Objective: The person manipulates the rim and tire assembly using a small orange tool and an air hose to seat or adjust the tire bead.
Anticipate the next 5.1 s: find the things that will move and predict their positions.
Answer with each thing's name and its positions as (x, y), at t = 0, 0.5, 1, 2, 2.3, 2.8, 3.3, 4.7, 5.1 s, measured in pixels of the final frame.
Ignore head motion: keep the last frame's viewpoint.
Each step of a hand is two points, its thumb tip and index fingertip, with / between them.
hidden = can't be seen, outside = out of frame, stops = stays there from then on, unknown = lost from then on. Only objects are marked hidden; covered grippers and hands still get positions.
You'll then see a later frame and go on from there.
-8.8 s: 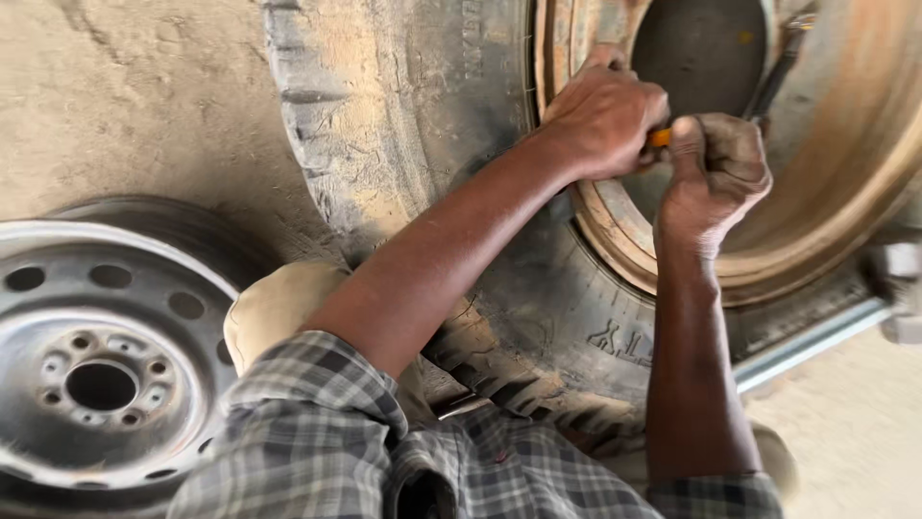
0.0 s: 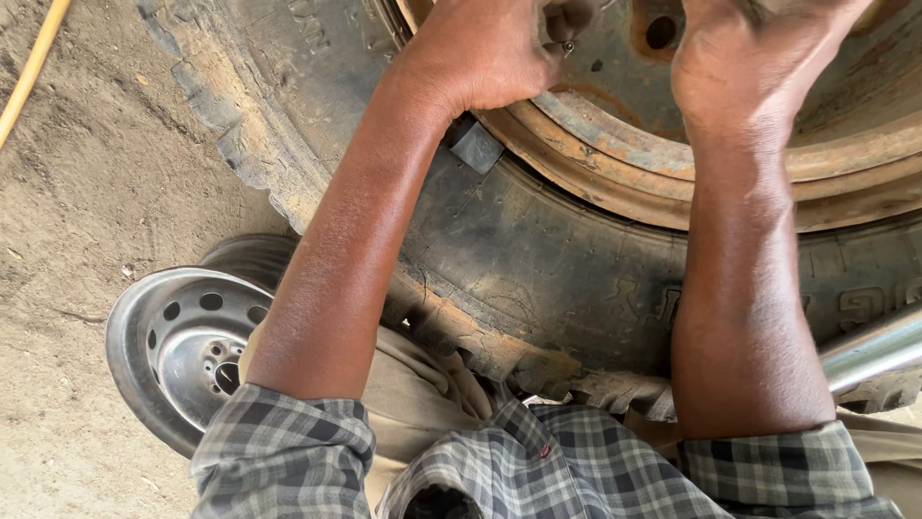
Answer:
small orange-handled screwdriver tool: hidden (601, 8) outside outside outside outside outside outside outside
left hand: (560, 59)/(566, 30) (550, 48)/(561, 45) (532, 40)/(532, 40) (611, 24)/(606, 8) outside outside outside outside outside

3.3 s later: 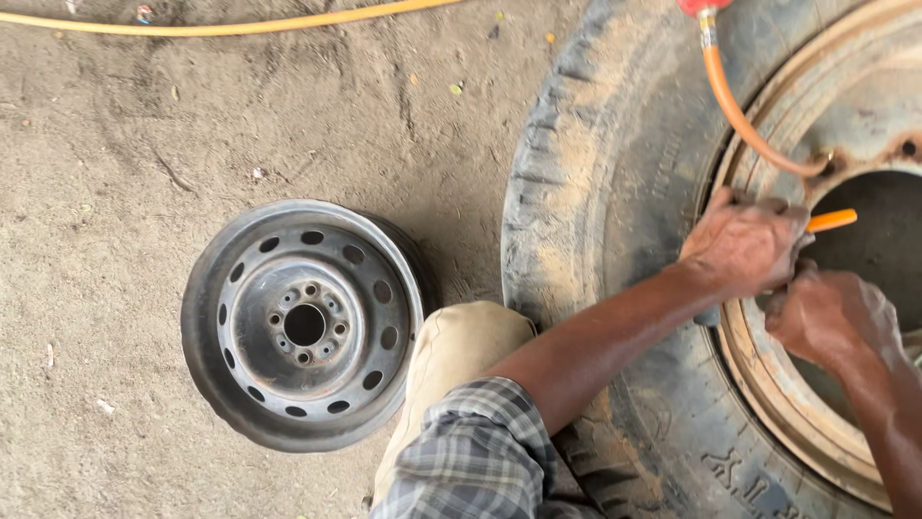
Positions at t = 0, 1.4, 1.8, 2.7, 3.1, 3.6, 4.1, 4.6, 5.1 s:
small orange-handled screwdriver tool: (828, 221) (828, 214) (810, 216) (803, 234) (823, 262) (814, 309) (810, 303) (804, 301) (802, 300)
left hand: (795, 257)/(791, 226) (785, 243)/(789, 224) (765, 245)/(766, 220) (773, 241)/(777, 224) (789, 262)/(783, 252) (758, 249)/(771, 245) (761, 246)/(776, 242) stops
right hand: (769, 307)/(798, 296) (773, 289)/(798, 286) (748, 307)/(789, 307) (921, 290)/outside (793, 265)/(809, 244) (799, 309)/(800, 291) (797, 303)/(799, 286) stops

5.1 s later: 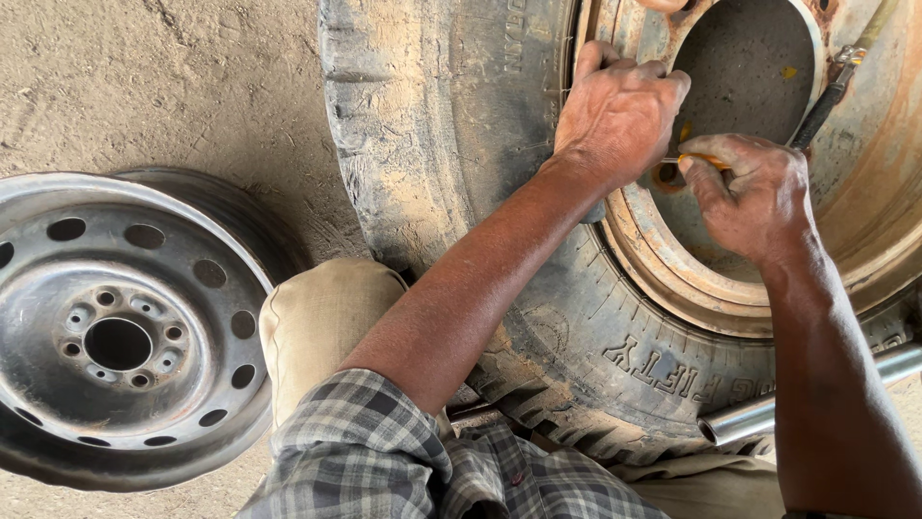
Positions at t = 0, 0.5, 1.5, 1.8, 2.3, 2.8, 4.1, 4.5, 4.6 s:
small orange-handled screwdriver tool: (696, 163) (692, 154) (695, 150) (703, 154) (698, 153) (703, 155) stops
left hand: (657, 114)/(666, 100) (662, 115)/(669, 99) (672, 126)/(667, 101) (666, 112)/(667, 101) (671, 111)/(671, 100) (668, 108)/(670, 103) (663, 109)/(667, 103) (672, 110)/(669, 102) (674, 118)/(670, 100)

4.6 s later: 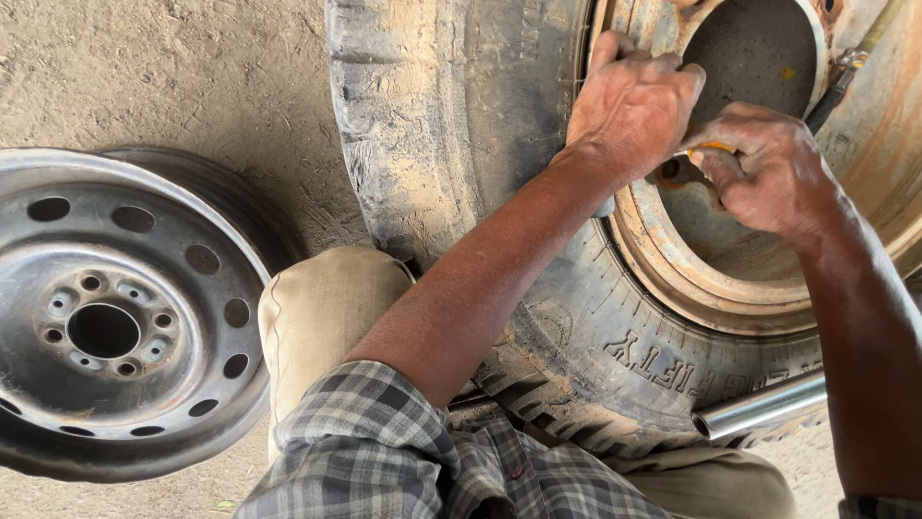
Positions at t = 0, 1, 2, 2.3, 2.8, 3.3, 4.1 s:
small orange-handled screwdriver tool: (712, 147) (710, 146) (716, 151) (715, 151) (720, 158) (701, 174) (715, 165)
left hand: (685, 115)/(682, 97) (675, 105)/(677, 101) (665, 107)/(674, 97) (673, 104)/(676, 97) (676, 106)/(677, 97) (674, 90)/(678, 95) (671, 95)/(677, 90)

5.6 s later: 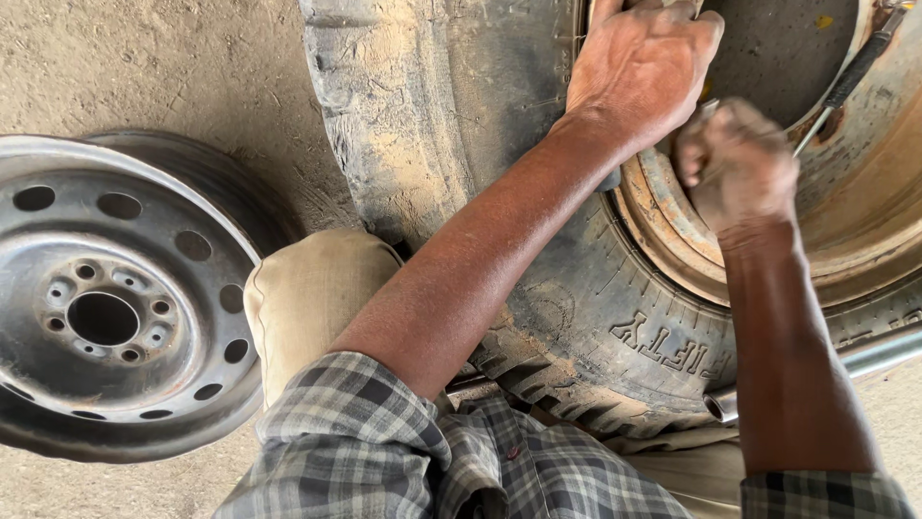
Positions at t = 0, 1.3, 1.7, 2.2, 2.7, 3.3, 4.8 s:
small orange-handled screwdriver tool: (709, 110) hidden hidden (715, 141) (714, 145) hidden hidden
left hand: (687, 53)/(693, 45) (684, 51)/(682, 49) (682, 47)/(687, 33) (679, 46)/(687, 32) (685, 51)/(687, 39) (675, 59)/(677, 42) (675, 45)/(693, 25)
right hand: (709, 102)/(700, 129) (678, 118)/(672, 137) (690, 107)/(697, 140) (688, 130)/(689, 135) (684, 134)/(686, 133) (681, 121)/(685, 143) (701, 108)/(710, 155)

